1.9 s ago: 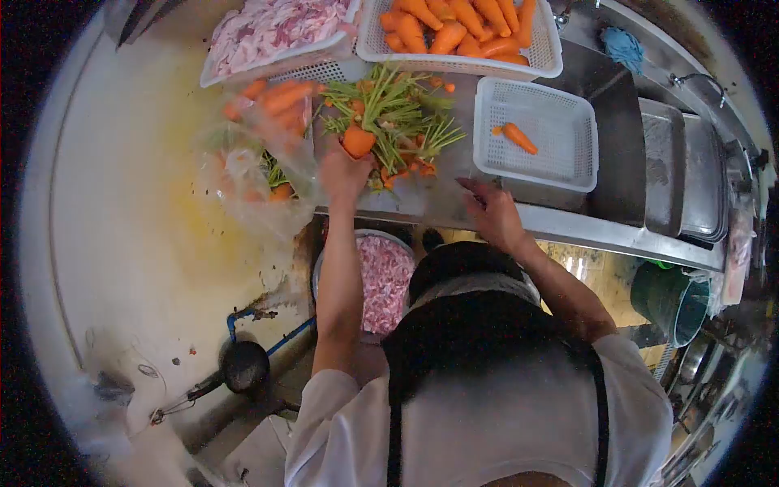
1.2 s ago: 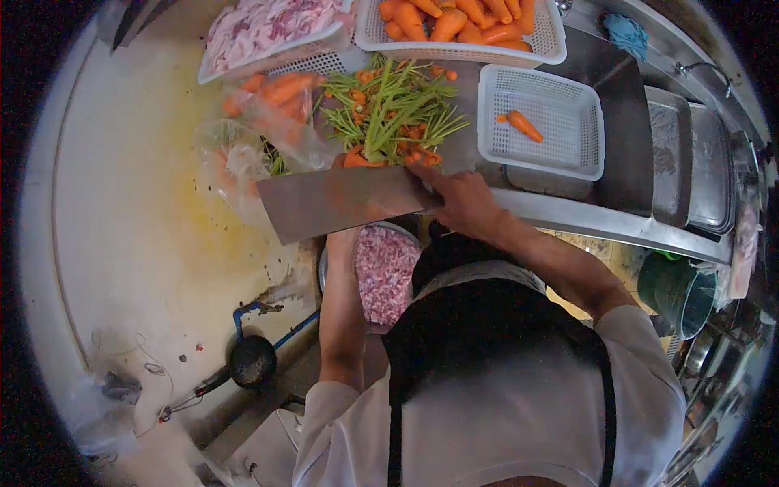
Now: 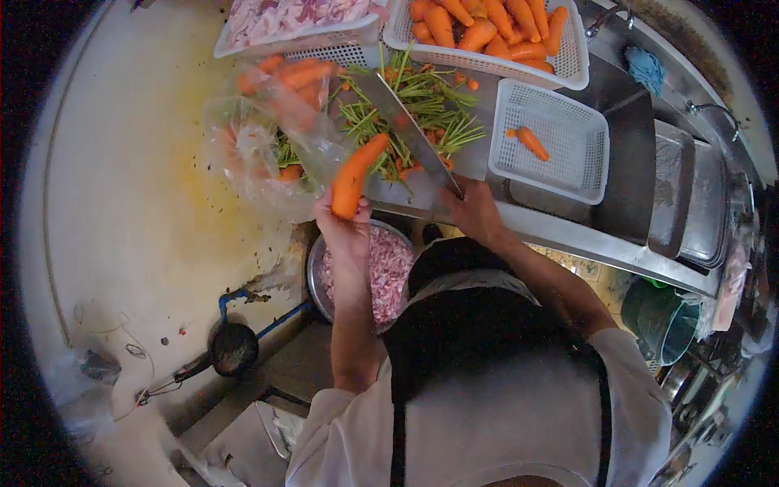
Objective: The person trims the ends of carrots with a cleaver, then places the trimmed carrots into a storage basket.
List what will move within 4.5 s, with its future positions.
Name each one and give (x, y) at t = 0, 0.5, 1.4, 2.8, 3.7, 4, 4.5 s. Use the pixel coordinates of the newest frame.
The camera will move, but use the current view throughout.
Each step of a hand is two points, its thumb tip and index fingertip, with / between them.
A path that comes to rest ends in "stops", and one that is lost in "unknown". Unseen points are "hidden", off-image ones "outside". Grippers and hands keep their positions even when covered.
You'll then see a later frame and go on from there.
steel cleaver: (404, 124) (452, 147) (481, 144) (375, 203) (397, 138) (353, 193) (353, 200)
long curved carrot: (354, 174) (367, 150) (429, 32) stops
thick tapered carrot: hidden hidden hidden (372, 161) (369, 189) (370, 169) (371, 171)
left hand: (324, 190)/(339, 182) (332, 161)/(349, 154) (293, 179)/(290, 168) (393, 175)/(383, 148) (387, 210)/(371, 183) (373, 216)/(372, 195) (370, 213)/(365, 197)
right hand: (439, 192)/(444, 183) (478, 209)/(478, 205) (491, 210)/(487, 205) (465, 208)/(456, 180) (450, 172)/(445, 156) (431, 206)/(419, 180) (423, 207)/(413, 173)

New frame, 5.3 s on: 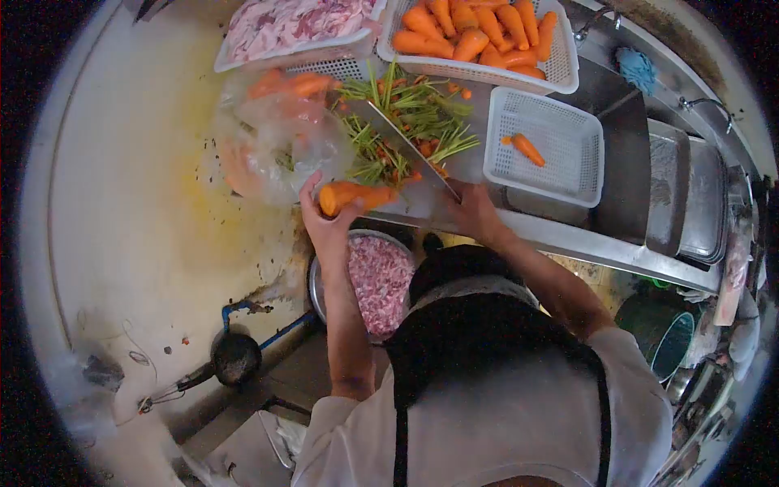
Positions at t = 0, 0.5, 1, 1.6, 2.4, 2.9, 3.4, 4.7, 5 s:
steel cleaver: (408, 144) (395, 161) (527, 130) (523, 150) (497, 154) (478, 153) (479, 157) (370, 198) (366, 214)
clear plastic bag of carrots: (280, 136) (280, 136) (280, 136) (264, 137) (268, 142) (283, 150) (285, 143) stops
thick tapered carrot: (353, 197) (362, 193) (455, 43) (551, 44) stops
stout orange carrot: hidden hidden hidden hidden hidden (338, 181) (345, 151) (388, 174) (377, 182)
left hand: (352, 196)/(333, 183) (332, 200)/(350, 192) (421, 58)/(430, 48) (244, 166)/(235, 169) (260, 153)/(257, 149) (339, 124)/(334, 119) (348, 152)/(334, 137) (399, 210)/(390, 196) (370, 209)/(362, 196)
right hand: (446, 198)/(443, 183) (442, 209)/(442, 197) (515, 202)/(515, 201) (517, 215)/(518, 226) (502, 220)/(500, 223) (490, 222)/(490, 220) (494, 220)/(497, 222) (450, 220)/(439, 187) (449, 216)/(431, 183)

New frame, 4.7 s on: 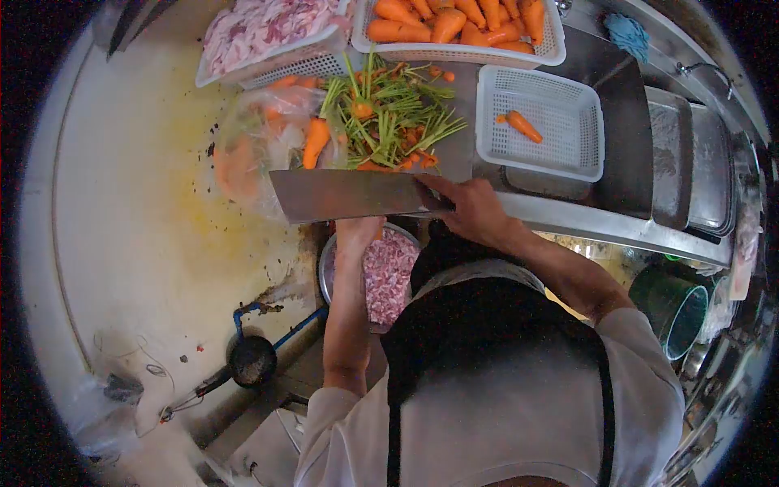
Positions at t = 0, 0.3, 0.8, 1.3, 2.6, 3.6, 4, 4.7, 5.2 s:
steel cleaver: (353, 195) (350, 211) (389, 148) (336, 224) hidden (454, 147) (428, 147) (396, 152) (345, 229)
stout orange carrot: (369, 168) (362, 176) (319, 210) (352, 179) (353, 184) outside outside hidden hidden
plump orange carrot: (315, 140) (315, 140) (315, 140) (315, 140) (315, 140) (314, 138) (318, 132) (338, 184) (366, 176)
left hand: (387, 203)/(377, 189) (361, 203)/(352, 191) (343, 226)/(331, 196) (362, 204)/(350, 191) (325, 199)/(332, 193) (307, 153)/(304, 149) (323, 140)/(305, 129) (366, 190)/(337, 166) (383, 203)/(363, 177)
right hand: (437, 209)/(422, 176) (436, 205)/(413, 172) (455, 173)/(440, 156) (417, 216)/(399, 187) (426, 194)/(425, 180) (463, 217)/(468, 216) (464, 241)/(461, 227) (463, 190)/(473, 186) (433, 206)/(423, 175)

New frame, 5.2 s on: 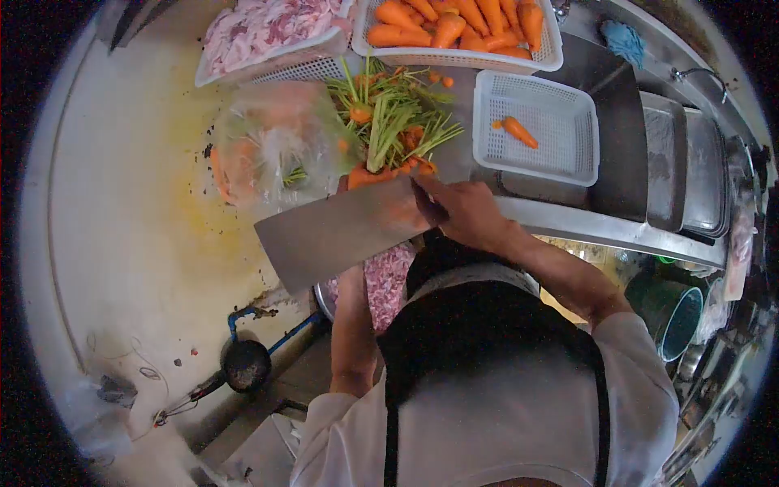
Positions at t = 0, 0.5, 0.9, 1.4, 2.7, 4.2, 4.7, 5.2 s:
steel cleaver: (344, 231) (336, 235) (338, 216) (333, 149) (412, 145) (473, 147) (479, 148) (393, 139)
clear plastic bag of carrots: (275, 146) (275, 146) (275, 146) (275, 146) (275, 146) (259, 151) (247, 152) (263, 157)
plump orange carrot: (365, 179) (360, 184) (352, 186) (366, 186) (345, 181) (427, 9) stops
short orange carrot: hidden hidden hidden hidden hidden hidden (248, 154) (371, 170)
left hand: (382, 206)/(362, 180) (371, 209)/(356, 190) (362, 224)/(349, 209) (376, 208)/(361, 178) (318, 190)/(327, 181) (300, 134)/(289, 131) (261, 177)/(239, 179) (370, 196)/(356, 181)
right hand: (432, 209)/(423, 177) (423, 210)/(413, 184) (409, 204)/(397, 171) (401, 180)/(396, 161) (456, 208)/(459, 201) (484, 215)/(487, 219) (490, 217)/(491, 222) (454, 195)/(452, 188)

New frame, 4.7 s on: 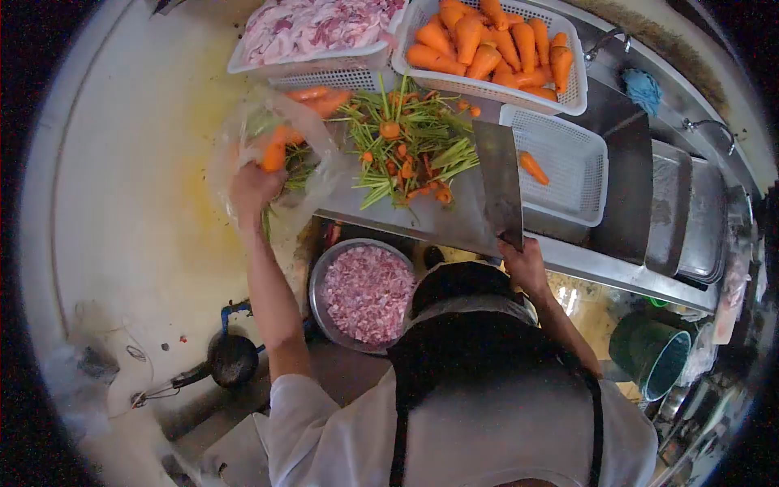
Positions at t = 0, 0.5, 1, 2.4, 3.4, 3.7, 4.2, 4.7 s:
steel cleaver: (500, 180) (424, 161) (428, 171) (362, 238) (557, 142) (562, 174) (516, 169) (499, 175)
clear plastic bag of carrots: (278, 149) (303, 157) (303, 157) (303, 157) (303, 157) (286, 151) stops
short orange carrot: (275, 151) (396, 187) (351, 173) (378, 202) (485, 41) (540, 44) hidden hidden
left hand: (286, 176)/(262, 174) (396, 212)/(383, 195) (368, 191)/(359, 184) (391, 242)/(374, 221) (430, 81)/(427, 67) (299, 176)/(295, 176) (279, 196)/(275, 184) (288, 187)/(287, 176)
right hand: (502, 246)/(502, 252) (474, 222)/(472, 215) (468, 227)/(471, 220) (436, 229)/(434, 204) (530, 209)/(530, 212) (538, 232)/(538, 241) (512, 231)/(514, 230) (506, 236)/(507, 231)

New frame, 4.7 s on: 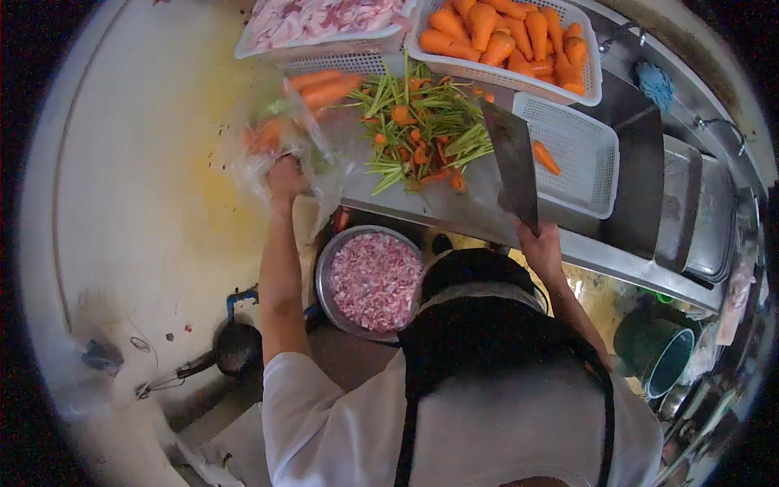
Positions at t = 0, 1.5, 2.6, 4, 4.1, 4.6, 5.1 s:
steel cleaver: (514, 163) (520, 162) (402, 220) (419, 139) (420, 134) (424, 117) (603, 176)
clear plastic bag of carrots: (292, 134) (294, 116) (308, 129) stops
large long carrot: hidden (282, 153) (423, 180) (375, 190) (381, 189) (396, 171) (510, 39)
left hand: (296, 173)/(296, 161) (292, 167)/(269, 141) (430, 218)/(413, 183) (351, 204)/(353, 199) (351, 203)/(354, 201) (396, 179)/(366, 178) (504, 40)/(475, 22)
right hand: (520, 225)/(521, 220) (529, 219)/(528, 211) (486, 228)/(481, 200) (465, 210)/(464, 201) (462, 209)/(463, 201) (445, 184)/(449, 180) (577, 229)/(572, 234)

